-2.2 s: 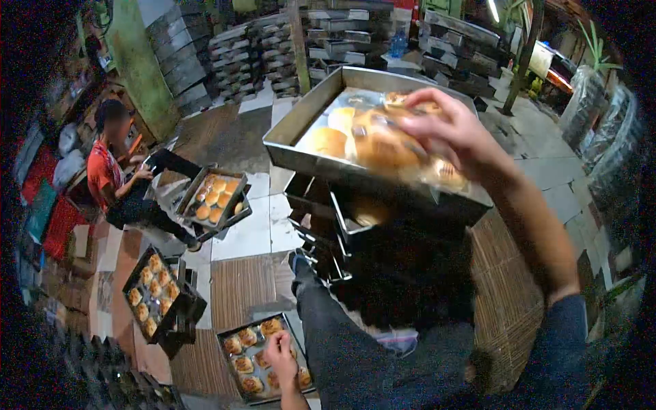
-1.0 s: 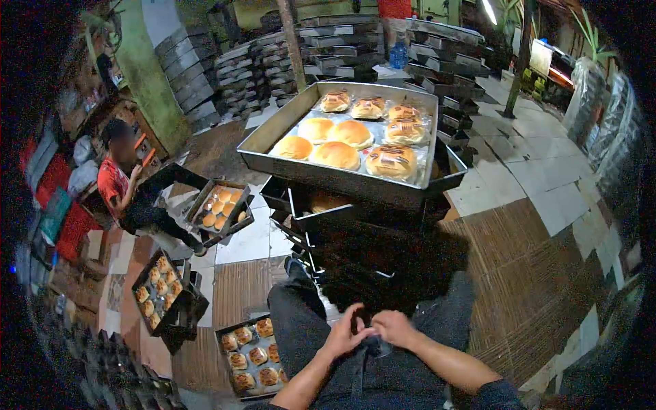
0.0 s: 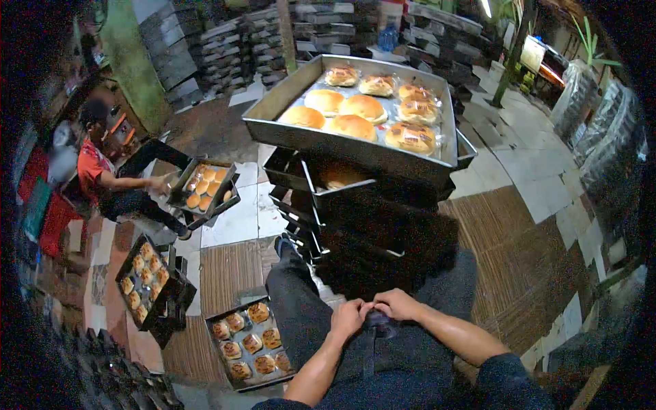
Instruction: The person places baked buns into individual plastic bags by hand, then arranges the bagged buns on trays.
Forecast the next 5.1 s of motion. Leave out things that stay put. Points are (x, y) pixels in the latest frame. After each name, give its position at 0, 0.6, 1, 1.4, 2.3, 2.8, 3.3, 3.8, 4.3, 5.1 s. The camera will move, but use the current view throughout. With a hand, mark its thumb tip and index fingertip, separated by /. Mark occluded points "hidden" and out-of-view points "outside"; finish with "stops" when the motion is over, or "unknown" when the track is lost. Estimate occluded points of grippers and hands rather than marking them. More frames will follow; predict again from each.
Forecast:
golden bun: (324, 101) (324, 101) (324, 101) (332, 103) (341, 94) (330, 49) (365, 292) (373, 305) (375, 276) (340, 268)
clear plastic bag: hidden (344, 268) (333, 287) (316, 279) (325, 278) (322, 270) (320, 296) (327, 306) (358, 277) (336, 272)
left hand: (373, 306)/(362, 307) (306, 258)/(307, 253) (290, 253)/(294, 254) (287, 246)/(292, 246) (293, 245)/(296, 245) (287, 246)/(293, 245) (282, 284)/(288, 287) (309, 284)/(307, 283) (343, 266)/(336, 251) (322, 267)/(334, 251)
right hand: (377, 306)/(376, 301) (399, 193)/(399, 192) (337, 84)/(346, 91) (294, 94)/(313, 98) (312, 79)/(316, 83) (315, 21)/(311, 39) (381, 267)/(365, 267) (409, 284)/(384, 282) (403, 288)/(388, 272) (355, 328)/(354, 323)

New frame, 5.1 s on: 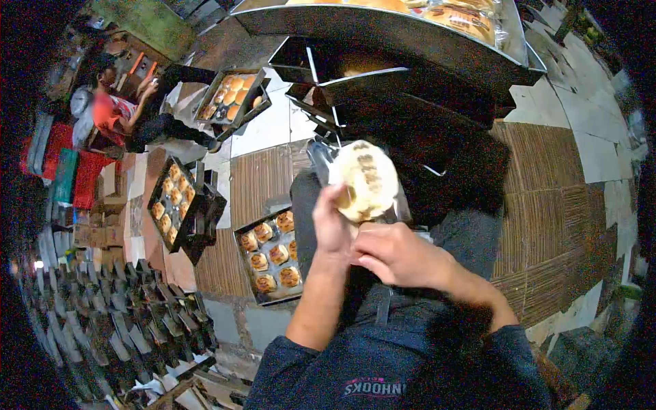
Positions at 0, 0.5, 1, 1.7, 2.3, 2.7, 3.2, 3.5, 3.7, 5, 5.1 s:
golden bun: (363, 181) (368, 237) (329, 215) (347, 247) (342, 182) outside stops
clear plastic bag: (361, 184) (367, 226) (331, 215) (347, 248) (340, 179) outside stops
left hand: (328, 182)/(350, 161) (332, 218)/(355, 204) (294, 220)/(290, 215) (312, 260)/(310, 259) (287, 215)/(270, 162) (378, 204)/(369, 187) (394, 240)/(386, 235) (399, 240)/(393, 233) (409, 238)/(398, 225) (320, 163)/(323, 162) (322, 163)/(324, 161)
right hand: (360, 271)/(362, 262) (377, 219)/(381, 209) (351, 201)/(353, 199) (365, 230)/(368, 244) (336, 195)/(343, 131) outside (407, 245)/(407, 234) (407, 245)/(406, 235) (416, 232)/(414, 226) outside outside

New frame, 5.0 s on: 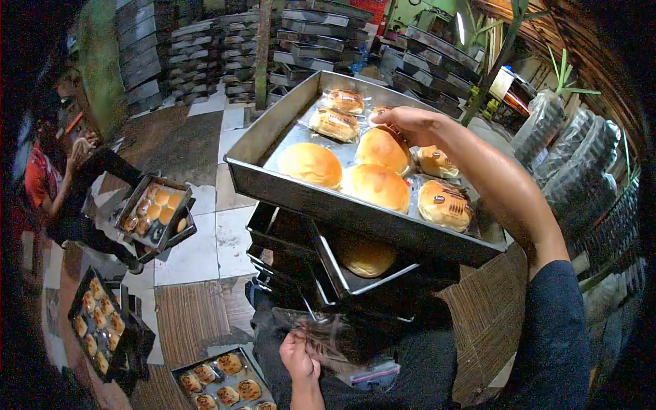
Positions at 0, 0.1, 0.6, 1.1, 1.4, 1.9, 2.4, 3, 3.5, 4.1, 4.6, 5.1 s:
golden bun: (383, 151) (385, 151) (390, 152) (394, 152) (401, 148) (434, 112) (419, 364) (425, 357) (393, 392) (364, 355) (377, 387) (322, 370)
clear plastic bag: (320, 336) (325, 337) (328, 333) (328, 330) (327, 330) (312, 337) (371, 365) (393, 360) (372, 387) (363, 357) (372, 382) (323, 371)
left hand: (300, 332)/(303, 331) (301, 332)/(303, 329) (308, 329)/(310, 333) (308, 327)/(312, 329) (304, 328)/(310, 327) (292, 334)/(300, 328) (338, 365)/(335, 364) (379, 369)/(365, 352) outside/(386, 358) (339, 368)/(350, 344) (351, 388)/(348, 371) (300, 390)/(299, 384)
right hand: (370, 123)/(374, 137) (369, 123)/(375, 139) (386, 122)/(380, 136) (387, 122)/(383, 140) (394, 116)/(387, 131) (444, 84)/(422, 96) (454, 363)/(425, 342) (447, 376)/(436, 353) (432, 405)/(420, 407) outside (403, 384)/(407, 377) (358, 365)/(360, 363)

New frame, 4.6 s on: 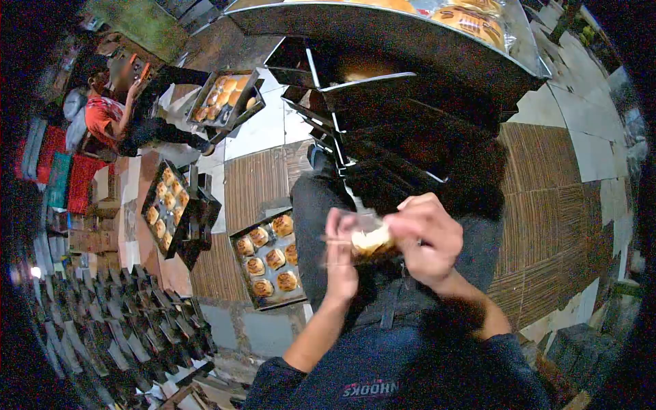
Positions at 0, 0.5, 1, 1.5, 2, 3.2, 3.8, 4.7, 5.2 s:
golden bun: (373, 243) (337, 215) (341, 226) (326, 246) outside outside stops
golden bun: (379, 7) (379, 7) (379, 7) (379, 7) (379, 7) (379, 7) (381, 8) (421, 206) (385, 226)
clear plastic bag: (369, 235) (338, 217) (341, 226) (326, 246) outside outside stops
clear plastic bag: hidden hidden hidden hidden hidden (413, 188) (344, 172) (355, 197) (361, 186)
left hand: (337, 229)/(351, 216) (297, 227)/(295, 218) (296, 234)/(297, 236) (290, 247)/(292, 248) (319, 213)/(321, 216) (373, 177)/(376, 178) (306, 169)/(314, 165) (305, 184)/(313, 183) (336, 234)/(361, 175)
right hand: (385, 237)/(389, 226) (361, 210)/(363, 207) (360, 197)/(366, 214) (336, 260)/(325, 232) outside (492, 199)/(488, 201) outside (451, 225)/(433, 170) (415, 281)/(403, 255)

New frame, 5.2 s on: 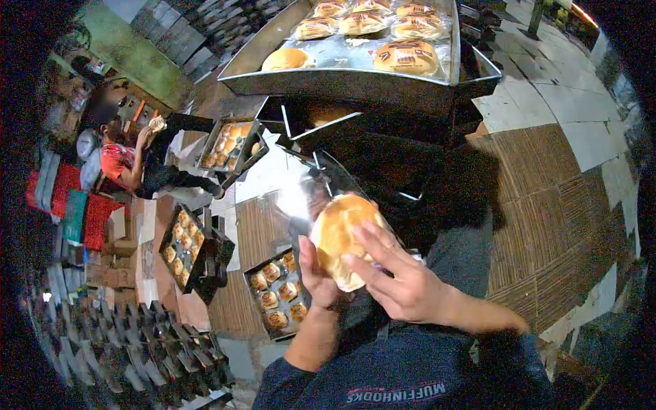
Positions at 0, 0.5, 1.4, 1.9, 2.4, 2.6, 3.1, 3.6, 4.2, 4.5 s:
golden bun: (346, 239) (339, 212) (359, 265) (327, 246) (330, 252) (344, 281) (325, 250) (337, 46) stops
clear plastic bag: (328, 210) (343, 215) (361, 260) (332, 248) (333, 254) (345, 283) (326, 250) (337, 46) stops
clear plastic bag: hidden hidden hidden hidden hidden hidden hidden hidden (402, 250) (400, 227)
left hand: (300, 243)/(325, 201) (322, 232)/(339, 197) (320, 253)/(336, 241) (294, 257)/(290, 248) (288, 259)/(289, 260) (308, 294)/(307, 295) (262, 257)/(269, 252) (381, 249)/(377, 241) (405, 255)/(388, 235) (375, 217)/(380, 218)
right hand: (375, 281)/(352, 256) (362, 273)/(346, 247) (352, 243)/(352, 237) (339, 237)/(338, 234) (337, 219)/(344, 234) (358, 263)/(367, 275) (317, 262)/(309, 225) (391, 85)/(389, 74) (414, 243)/(414, 237) (433, 226)/(435, 218)

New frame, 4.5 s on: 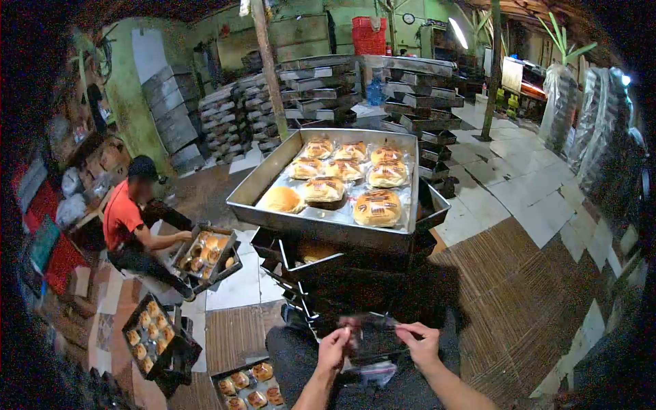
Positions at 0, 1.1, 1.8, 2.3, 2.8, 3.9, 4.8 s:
golden bun: (281, 200) (308, 202) (322, 330) (329, 332) (338, 354) (302, 364) (272, 188)
clear plastic bag: (371, 336) (278, 331) (315, 327) (329, 334) (337, 349) (302, 366) (273, 189)
left hand: (350, 331)/(353, 332) (270, 329)/(276, 324) (301, 337)/(304, 311) (297, 333)/(314, 318) (313, 354)/(322, 344) (281, 382)/(282, 385) (258, 360)/(262, 361)
right hand: (399, 332)/(400, 326) (311, 192)/(311, 194) (345, 365)/(330, 345) (339, 384)/(335, 377) (343, 353)/(344, 347) (326, 355)/(332, 366) (294, 174)/(306, 172)

